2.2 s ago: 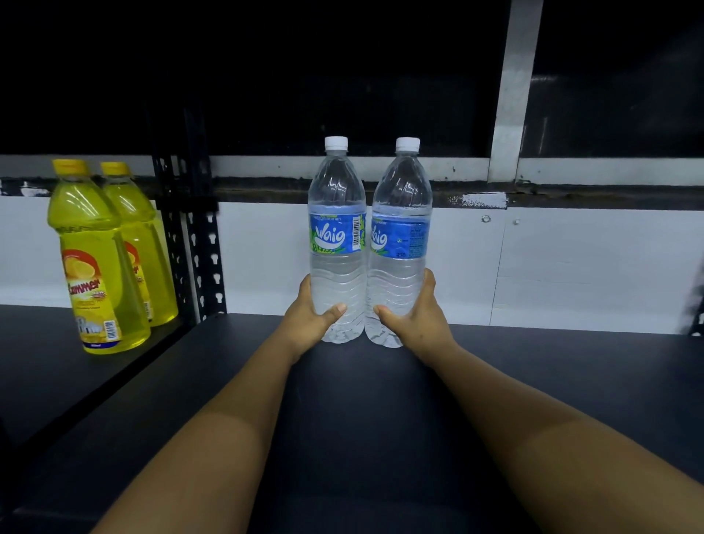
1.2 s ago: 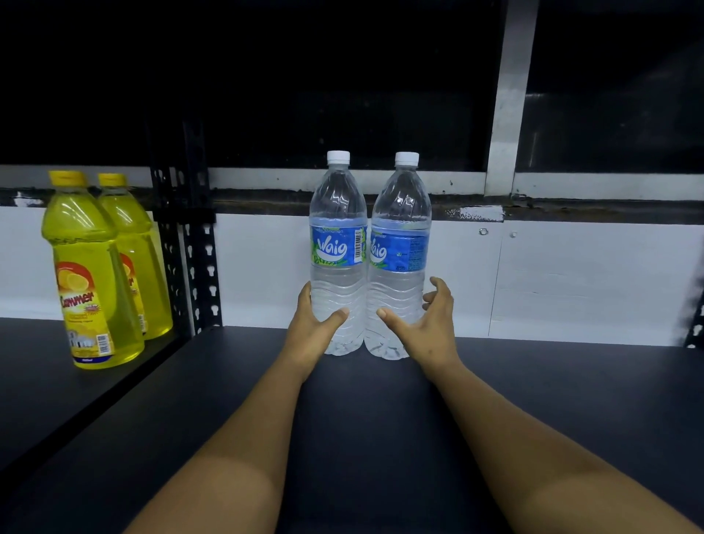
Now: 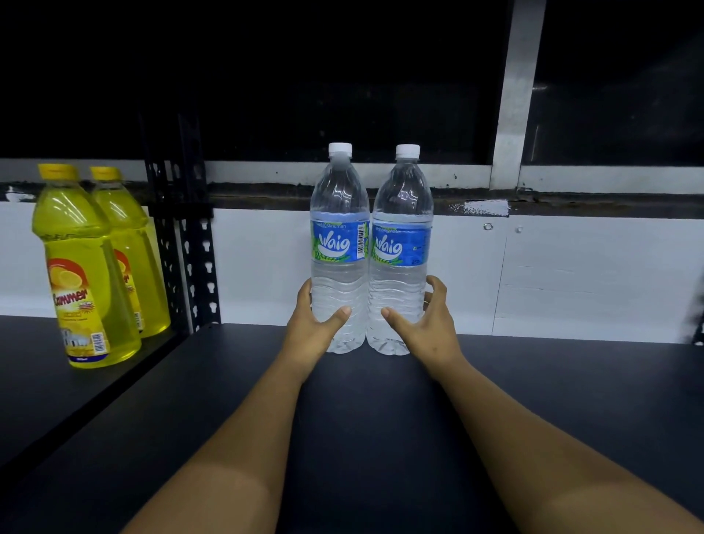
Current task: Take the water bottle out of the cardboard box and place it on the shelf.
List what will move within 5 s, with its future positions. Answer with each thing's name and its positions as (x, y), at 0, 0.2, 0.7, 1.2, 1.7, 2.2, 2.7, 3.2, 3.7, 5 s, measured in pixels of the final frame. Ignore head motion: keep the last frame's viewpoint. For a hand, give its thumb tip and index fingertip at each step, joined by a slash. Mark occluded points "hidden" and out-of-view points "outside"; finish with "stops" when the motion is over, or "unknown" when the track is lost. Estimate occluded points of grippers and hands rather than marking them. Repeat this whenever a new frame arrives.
clear water bottle with blue label: (400, 251) (401, 251) (400, 251) (401, 251) (399, 251) (399, 248) (398, 245) (386, 256) stops
left hand: (348, 307)/(317, 277) (350, 310)/(318, 277) (349, 310)/(318, 277) (351, 310)/(315, 274) (352, 312)/(315, 275) (351, 313)/(319, 276) (350, 315)/(313, 280) (354, 347)/(326, 307) (390, 415)/(353, 371) unknown
right hand: (379, 309)/(420, 275) (377, 310)/(415, 275) (372, 312)/(407, 272) (373, 311)/(411, 272) (377, 313)/(412, 275) (382, 309)/(411, 274) (382, 313)/(410, 280) (389, 360)/(413, 314) (446, 419)/(461, 374) unknown

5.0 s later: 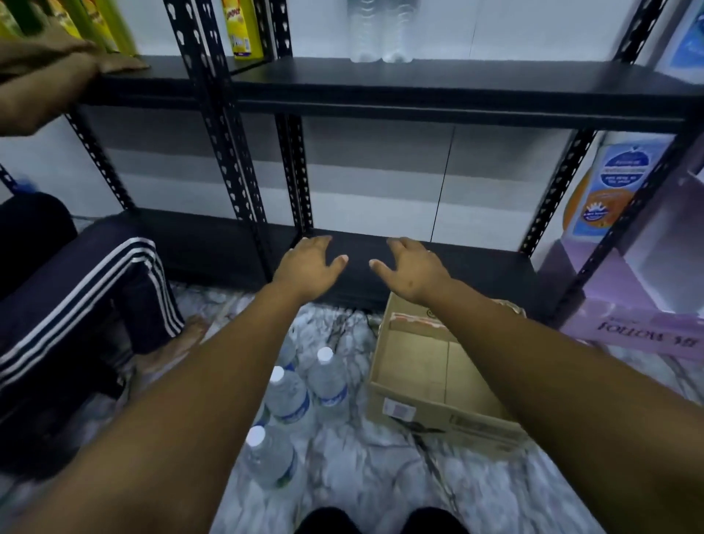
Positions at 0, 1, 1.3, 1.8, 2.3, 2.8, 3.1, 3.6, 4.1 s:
clear water bottle with blue label: (286, 352) (274, 348) (277, 347) (284, 345) (289, 343) (292, 342) (292, 342) (294, 331) (298, 331)
clear water bottle with blue label: (329, 385) (317, 376) (317, 369) (315, 352) (319, 350) (320, 343) (320, 340) stops
left hand: (344, 255)/(325, 233) (286, 348)/(260, 320) (278, 355)/(269, 335) (289, 345)/(278, 322) (303, 337)/(286, 316) (306, 341)/(288, 314) (307, 344)/(286, 318) (307, 341)/(292, 303) (314, 336)/(295, 307)
right hand: (373, 260)/(391, 238) (309, 374)/(329, 346) (311, 366)/(324, 347) (308, 343)/(327, 323) (312, 343)/(327, 321) (311, 333)/(325, 319) (311, 334)/(326, 317) (310, 336)/(334, 313) (319, 333)/(338, 312)

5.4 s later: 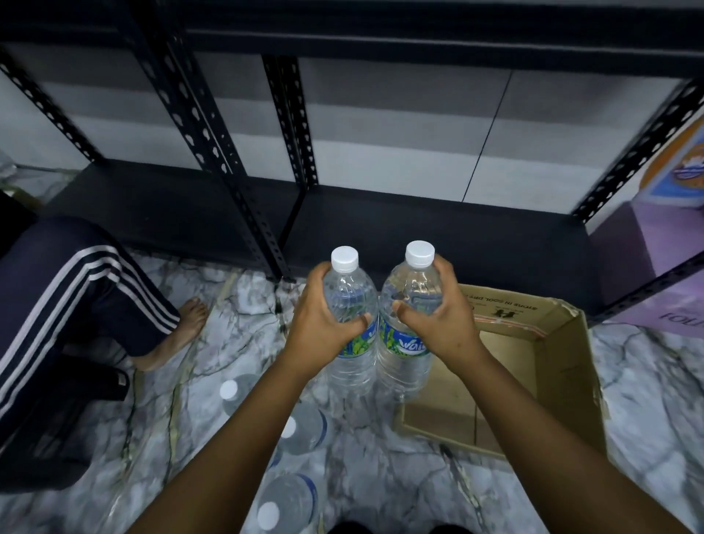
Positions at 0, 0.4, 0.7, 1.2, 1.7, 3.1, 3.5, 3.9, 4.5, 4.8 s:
clear water bottle with blue label: (351, 328) (412, 290) (472, 243) (459, 87) outside outside outside outside outside outside
clear water bottle with blue label: (409, 327) (491, 293) (568, 256) (588, 84) outside outside outside outside outside outside
left hand: (371, 316)/(338, 262) (442, 271)/(398, 202) (512, 209)/(457, 123) (504, 26)/outside outside outside outside outside outside outside
right hand: (394, 305)/(421, 256) (468, 262)/(511, 197) (543, 212)/(595, 128) outside outside outside outside outside outside outside

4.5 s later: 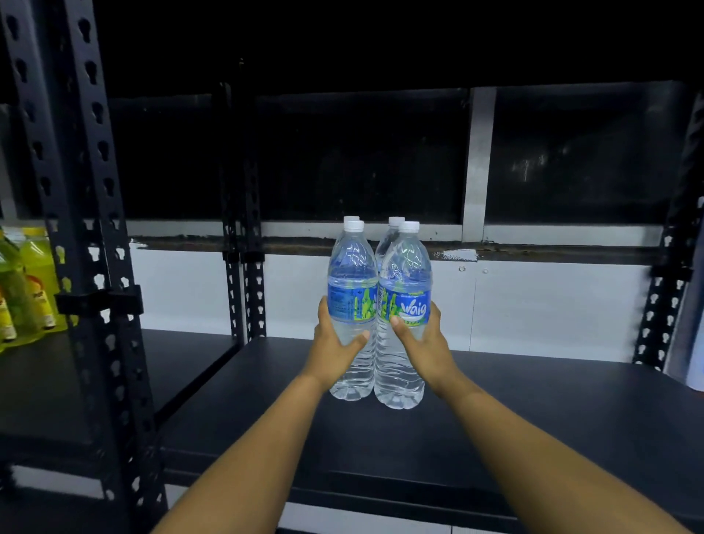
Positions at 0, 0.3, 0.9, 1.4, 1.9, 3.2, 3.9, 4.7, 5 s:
clear water bottle with blue label: (404, 316) (403, 315) (398, 310) (394, 306) stops
left hand: (370, 334)/(334, 294) (368, 349)/(342, 317) (363, 342)/(339, 313) (359, 339)/(335, 310) (362, 337)/(332, 308) (357, 351)/(334, 322) (361, 348)/(323, 312) (358, 351)/(321, 310) (363, 354)/(322, 311)
right hand: (391, 317)/(413, 296) (395, 318)/(413, 302) (389, 315)/(407, 300) (382, 310)/(400, 297) (385, 309)/(401, 295) (377, 347)/(401, 321) (381, 344)/(412, 308) (372, 351)/(417, 313) (375, 348)/(410, 308)

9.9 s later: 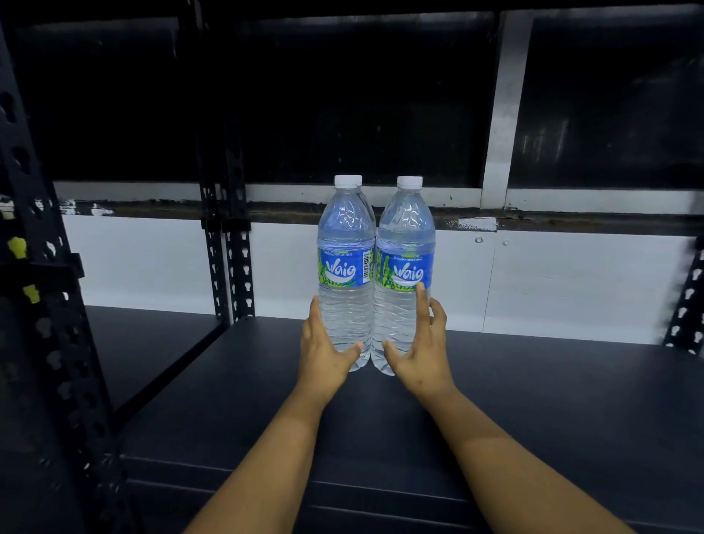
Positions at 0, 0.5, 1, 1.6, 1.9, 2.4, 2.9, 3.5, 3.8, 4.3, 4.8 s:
left hand: (361, 346)/(315, 297) (360, 346)/(319, 296) (359, 344)/(318, 294) (358, 347)/(314, 295) (346, 362)/(327, 308) (358, 413)/(335, 372) outside unknown
right hand: (384, 341)/(422, 279) (390, 337)/(425, 286) (391, 335)/(426, 287) (388, 339)/(425, 289) (401, 356)/(417, 305) (415, 417)/(429, 380) outside unknown

